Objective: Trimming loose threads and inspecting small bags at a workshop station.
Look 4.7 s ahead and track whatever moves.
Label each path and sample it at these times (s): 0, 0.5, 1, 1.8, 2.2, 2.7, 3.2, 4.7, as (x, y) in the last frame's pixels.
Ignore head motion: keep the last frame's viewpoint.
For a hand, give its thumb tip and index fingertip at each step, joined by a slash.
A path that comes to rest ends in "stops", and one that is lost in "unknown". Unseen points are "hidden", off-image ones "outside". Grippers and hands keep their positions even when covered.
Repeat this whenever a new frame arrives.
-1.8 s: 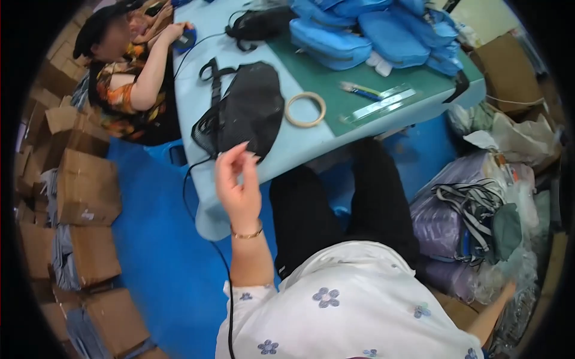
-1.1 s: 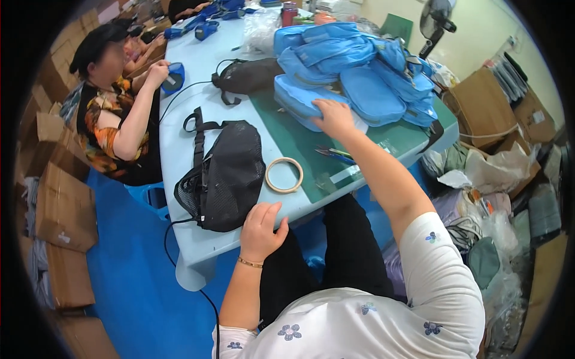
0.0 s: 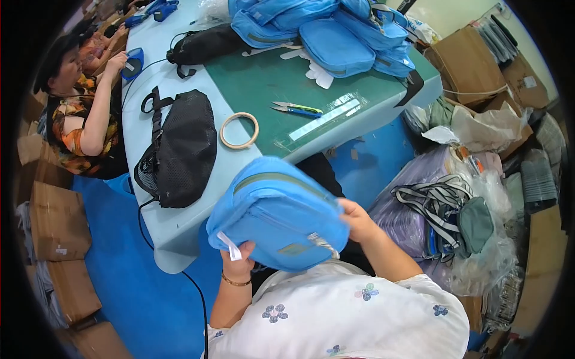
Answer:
light blue zippered pouch: (279, 215) (282, 242) (280, 239) (315, 230) (340, 231) (342, 234) (345, 235) (352, 232)
blue and green thread snips: (298, 109) (298, 109) (298, 109) (343, 170) (370, 180) (368, 186) (346, 192) (357, 192)
beige tape roll: (239, 131) (241, 130) (232, 121) stops
left hand: (243, 237)/(231, 208) (245, 247)/(243, 227) (244, 238)/(246, 218) (275, 203)/(275, 185) (300, 202)/(300, 188) (312, 212)/(309, 200) (313, 217)/(313, 203) (325, 210)/(318, 202)
right hand: (333, 218)/(321, 205) (248, 152)/(240, 144) (250, 139)/(243, 133) (332, 172)/(329, 160) (354, 187)/(351, 184) (350, 192)/(349, 193) (332, 203)/(343, 198) (337, 201)/(350, 200)

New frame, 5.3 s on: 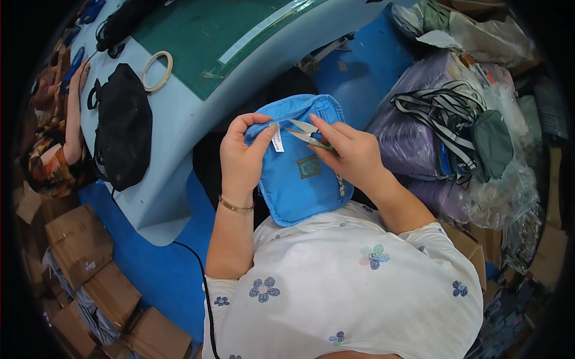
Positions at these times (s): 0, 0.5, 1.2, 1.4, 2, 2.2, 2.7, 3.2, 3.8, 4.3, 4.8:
blue and green thread snips: (310, 136) (297, 133) (315, 123) (311, 110) (308, 131) (304, 137) (298, 137) stops
right hand: (318, 148)/(313, 117) (306, 146)/(300, 117) (312, 135)/(313, 105) (308, 130)/(314, 94) (309, 143)/(309, 110) (308, 148)/(305, 120) (307, 147)/(301, 124) (307, 146)/(303, 124) (307, 150)/(302, 126) (307, 151)/(299, 124) unknown

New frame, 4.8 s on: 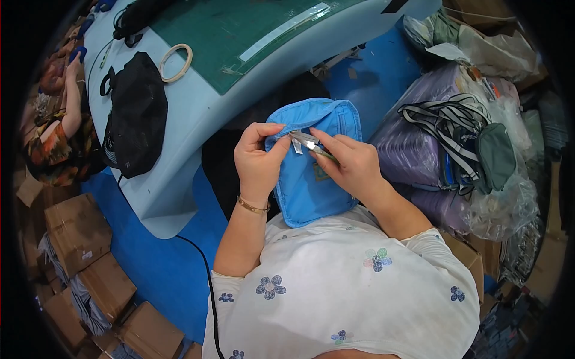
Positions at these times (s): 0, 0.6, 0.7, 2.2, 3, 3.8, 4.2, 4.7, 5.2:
blue and green thread snips: (310, 141) (311, 143) (311, 143) (310, 140) (317, 111) (307, 137) (321, 128) (306, 144) (313, 137)

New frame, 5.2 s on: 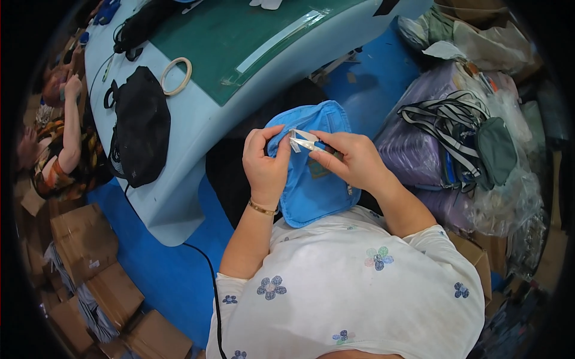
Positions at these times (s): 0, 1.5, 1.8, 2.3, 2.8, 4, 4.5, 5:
light blue zippered pouch: (312, 167) (309, 165) (303, 172) (293, 172) (296, 171) (291, 163) (304, 158) (309, 158)
blue and green thread snips: (310, 144) (308, 139) (317, 130) (287, 104) (291, 112) (293, 114) (302, 96) (306, 102)
left hand: (287, 138)/(281, 131) (287, 137)/(279, 133) (283, 135)/(273, 131) (265, 133)/(261, 134) (265, 134)/(262, 130) (259, 134)/(257, 131) (271, 126)/(274, 124) (275, 127)/(276, 128)
right hand: (315, 156)/(312, 133) (313, 147)/(311, 129) (319, 127)/(307, 120) (281, 108)/(277, 100) (289, 122)/(288, 118) (286, 118)/(291, 116) (294, 107)/(296, 106) (298, 111)/(301, 108)

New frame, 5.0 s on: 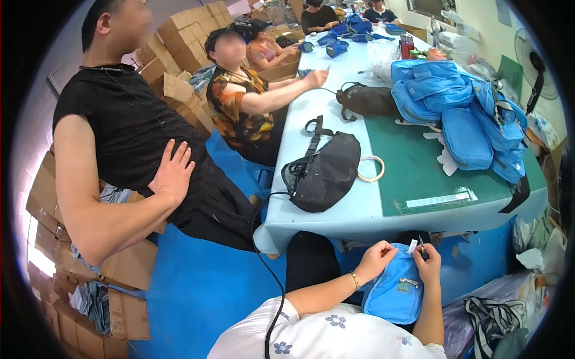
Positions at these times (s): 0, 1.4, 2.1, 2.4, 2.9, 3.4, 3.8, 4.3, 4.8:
light blue zippered pouch: (395, 286) (398, 291) (404, 295) (406, 294) (399, 297) (400, 295) (399, 295) (400, 292) (402, 289)
blue and green thread snips: (423, 250) (424, 258) (432, 254) (424, 264) (419, 268) (426, 265) (418, 269) (424, 260) (417, 257)
left hand: (395, 251)/(394, 252) (395, 259)/(392, 256) (398, 259)/(400, 254) (397, 261)/(399, 254) (402, 268)/(408, 261) (404, 268)/(411, 262) (406, 262)/(408, 257) (405, 256)/(403, 256) (402, 246)/(401, 246)
right hand: (414, 251)/(417, 251) (415, 259)/(419, 259) (422, 259)/(425, 257) (414, 268)/(414, 262) (410, 264)/(415, 263) (416, 264)/(417, 267) (410, 263)/(411, 263) (413, 264)/(418, 256) (413, 263)/(420, 253)

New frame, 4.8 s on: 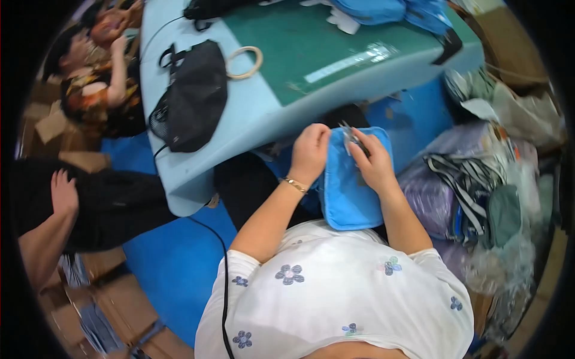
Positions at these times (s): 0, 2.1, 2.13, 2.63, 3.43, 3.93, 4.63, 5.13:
blue and green thread snips: (354, 139) (347, 173) (347, 173) (340, 172) (360, 165) (352, 162) (350, 166) (349, 169)
left hand: (328, 133)/(327, 134) (324, 169)/(321, 167) (324, 169)/(321, 167) (322, 169)/(320, 166) (310, 176)/(312, 180) (329, 187)/(317, 191) (327, 179)/(324, 180) (327, 166)/(323, 167)
right hand: (352, 147)/(354, 133) (351, 182)/(349, 161) (351, 183)/(349, 162) (348, 182)/(344, 164) (357, 174)/(362, 154) (349, 169)/(353, 153) unknown

